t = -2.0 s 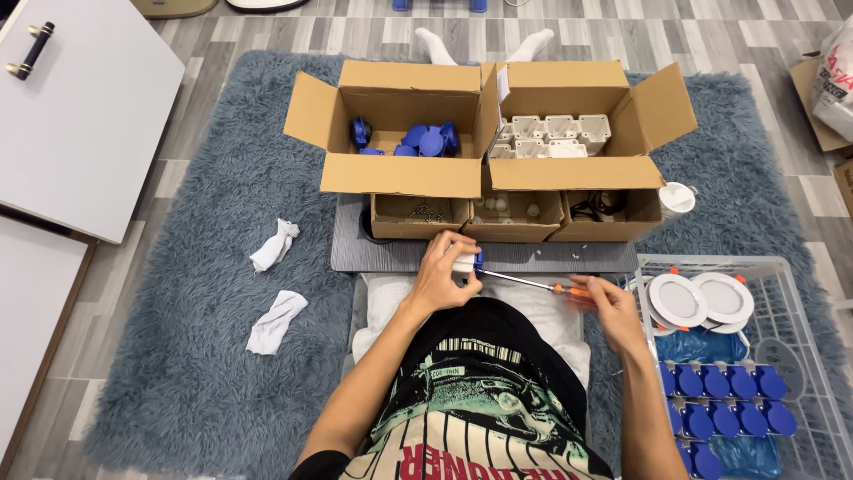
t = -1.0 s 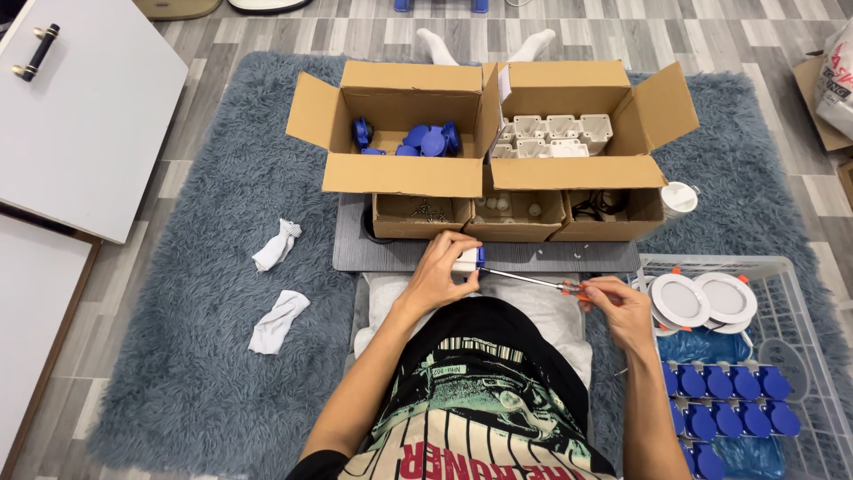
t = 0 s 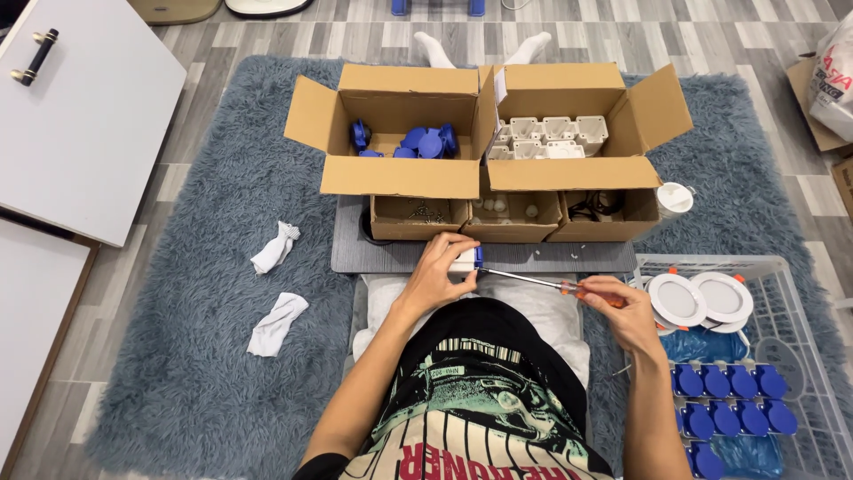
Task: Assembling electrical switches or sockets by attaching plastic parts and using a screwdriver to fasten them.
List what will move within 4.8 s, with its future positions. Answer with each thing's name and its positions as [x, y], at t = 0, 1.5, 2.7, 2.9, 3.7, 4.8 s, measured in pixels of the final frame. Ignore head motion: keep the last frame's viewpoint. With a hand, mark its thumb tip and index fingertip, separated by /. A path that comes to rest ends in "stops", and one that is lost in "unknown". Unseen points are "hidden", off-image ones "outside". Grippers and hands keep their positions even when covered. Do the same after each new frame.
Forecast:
orange-handled screwdriver: [552, 284] [570, 282] [555, 279] [552, 282] [550, 284] [548, 288]
left hand: [474, 274]/[479, 245] [437, 224]/[441, 222] [463, 280]/[480, 263] [470, 284]/[479, 264] [478, 271]/[475, 264] [479, 267]/[478, 257]
right hand: [585, 297]/[586, 285] [607, 290]/[603, 280] [607, 280]/[596, 274] [603, 281]/[592, 276] [584, 293]/[583, 279] [582, 282]/[575, 278]

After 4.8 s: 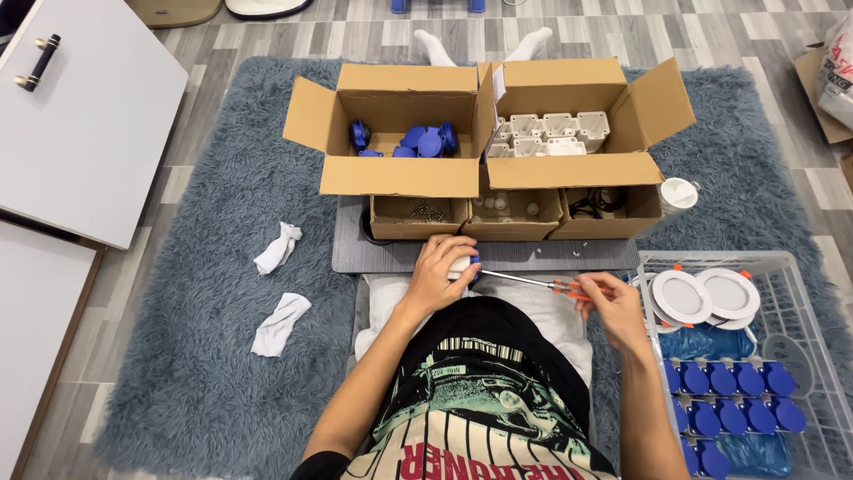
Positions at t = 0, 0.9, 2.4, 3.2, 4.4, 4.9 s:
orange-handled screwdriver: [549, 285] [550, 281] [549, 284] [549, 282] [555, 281] [488, 322]
left hand: [479, 265]/[477, 255] [475, 262]/[476, 254] [475, 263]/[475, 255] [473, 270]/[476, 254] [469, 260]/[475, 256] [450, 242]/[445, 241]
right hand: [583, 278]/[576, 275] [579, 291]/[584, 277] [583, 286]/[585, 272] [577, 296]/[584, 275] [594, 290]/[594, 281] [515, 330]/[513, 319]

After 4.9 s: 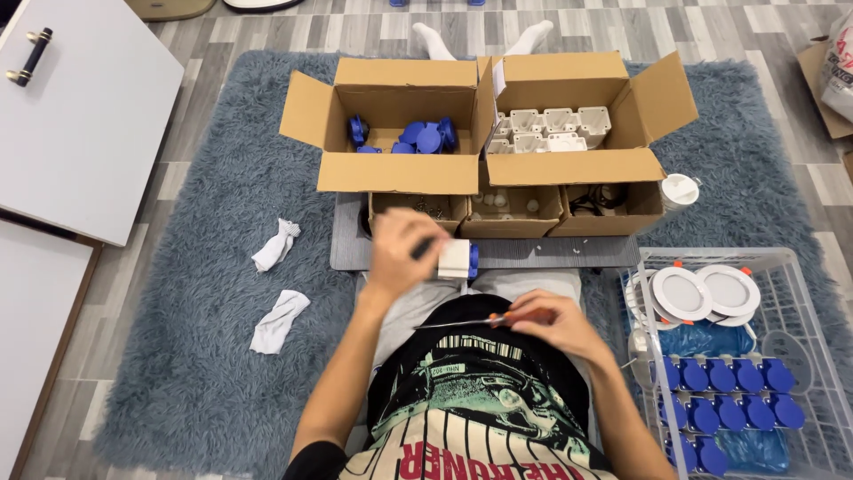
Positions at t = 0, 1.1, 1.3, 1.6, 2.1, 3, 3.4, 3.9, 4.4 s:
orange-handled screwdriver: [488, 320] [473, 314] [473, 314] [473, 314] [473, 314] [473, 314] [478, 315] [476, 313] [520, 308]
left hand: [449, 239]/[445, 238] [531, 453]/[534, 458] [530, 448]/[535, 457] [529, 447]/[535, 456] [527, 445]/[534, 454] [513, 431]/[525, 437] [470, 273]/[467, 252] [475, 272]/[470, 237] [470, 270]/[469, 243]
right hand: [515, 327]/[512, 317] [436, 386]/[439, 378] [442, 382]/[464, 372] [444, 385]/[448, 379] [448, 377]/[453, 372] [468, 359]/[477, 363] [511, 299]/[516, 302] [511, 318]/[507, 297] [553, 312]/[545, 296]

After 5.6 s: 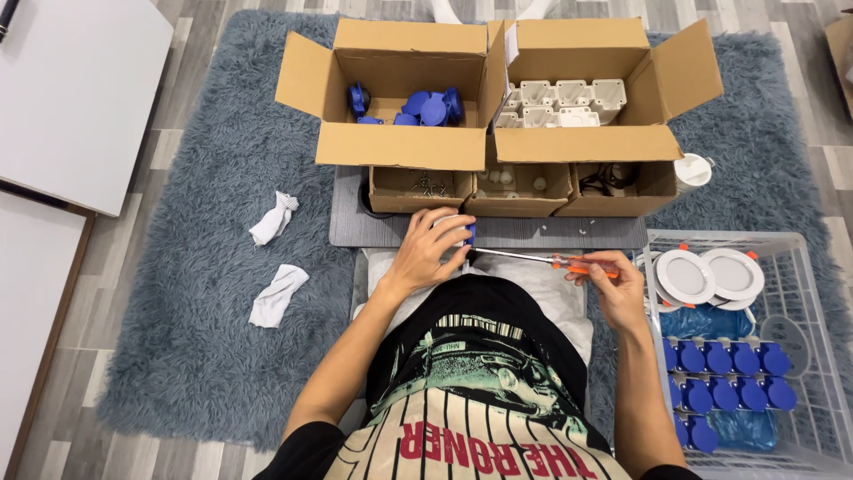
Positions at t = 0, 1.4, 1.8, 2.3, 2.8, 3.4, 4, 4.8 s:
orange-handled screwdriver: [549, 260] [550, 265] [547, 261] [545, 259] [548, 260] [553, 258] [558, 261] [567, 257]
left hand: [470, 245]/[472, 235] [470, 251]/[475, 243] [466, 253]/[474, 242] [464, 251]/[473, 240] [467, 249]/[471, 242] [476, 249]/[474, 241] [473, 249]/[477, 246] [419, 203]/[428, 200]
right hand: [593, 263]/[587, 254] [588, 261]/[578, 263] [575, 268]/[572, 253] [576, 254]/[567, 253] [580, 261]/[577, 254] [586, 265]/[585, 256] [590, 265]/[589, 256] [607, 264]/[604, 255]

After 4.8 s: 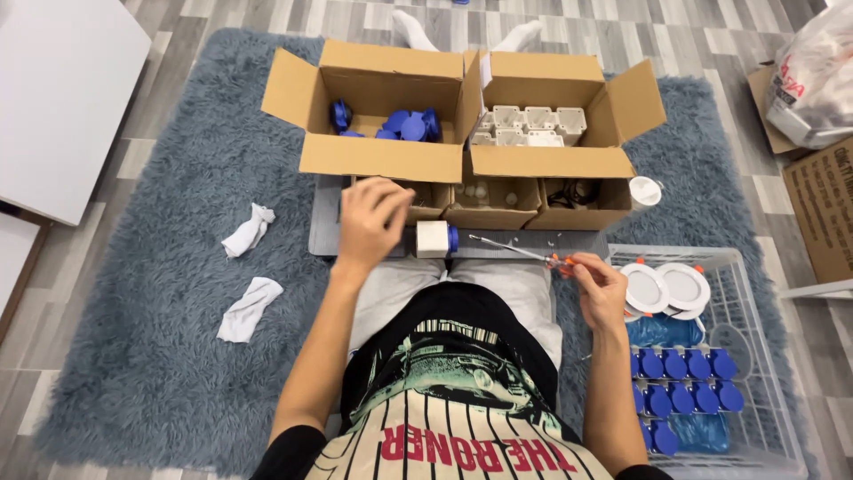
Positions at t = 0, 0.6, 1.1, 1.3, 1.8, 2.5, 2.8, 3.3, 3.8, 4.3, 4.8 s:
orange-handled screwdriver: [542, 259] [540, 252] [533, 256] [531, 259] [530, 261] [528, 268] [524, 266] [521, 270] [522, 270] [535, 269] [520, 280]
left hand: [408, 200]/[417, 196] [453, 250]/[450, 217] [452, 256]/[455, 232] [454, 260]/[456, 243] [453, 254]/[453, 250] [453, 254]/[456, 246] [451, 256]/[454, 248] [448, 258]/[453, 250] [447, 260]/[452, 249] [456, 254]/[455, 246] [423, 215]/[424, 214]
right hand: [578, 267]/[575, 259] [575, 266]/[574, 252] [580, 259]/[573, 250] [577, 260]/[570, 253] [575, 263]/[569, 256] [568, 262]/[556, 261] [549, 278]/[554, 266] [552, 265]/[546, 266] [550, 267]/[542, 266] [567, 263]/[559, 267] [552, 271]/[542, 274]

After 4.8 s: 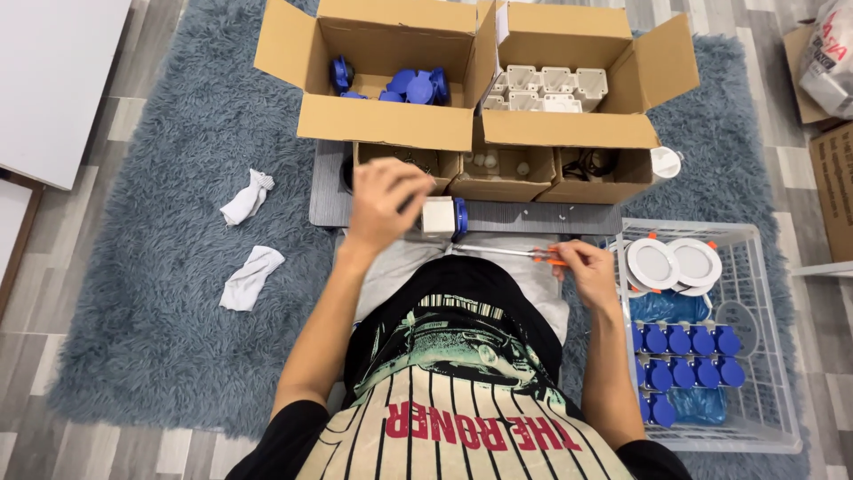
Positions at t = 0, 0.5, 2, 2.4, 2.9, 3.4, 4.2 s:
orange-handled screwdriver: [528, 253] [473, 269] hidden [474, 265] [474, 265] [460, 267] [480, 265]
blue socket cover with black insert: [460, 219] [463, 217] [486, 266] [450, 244] [411, 230] [388, 217] [396, 231]
left hand: [428, 186]/[430, 185] [461, 238]/[474, 205] [497, 291]/[493, 260] [470, 264]/[450, 236] [412, 231]/[404, 212] [367, 210]/[385, 198] [406, 222]/[410, 219]
right hand: [562, 245]/[551, 248] [495, 273]/[491, 261] [507, 254]/[498, 246] [552, 228]/[541, 225] [631, 173]/[634, 157] [482, 279]/[479, 265] [496, 281]/[495, 267]

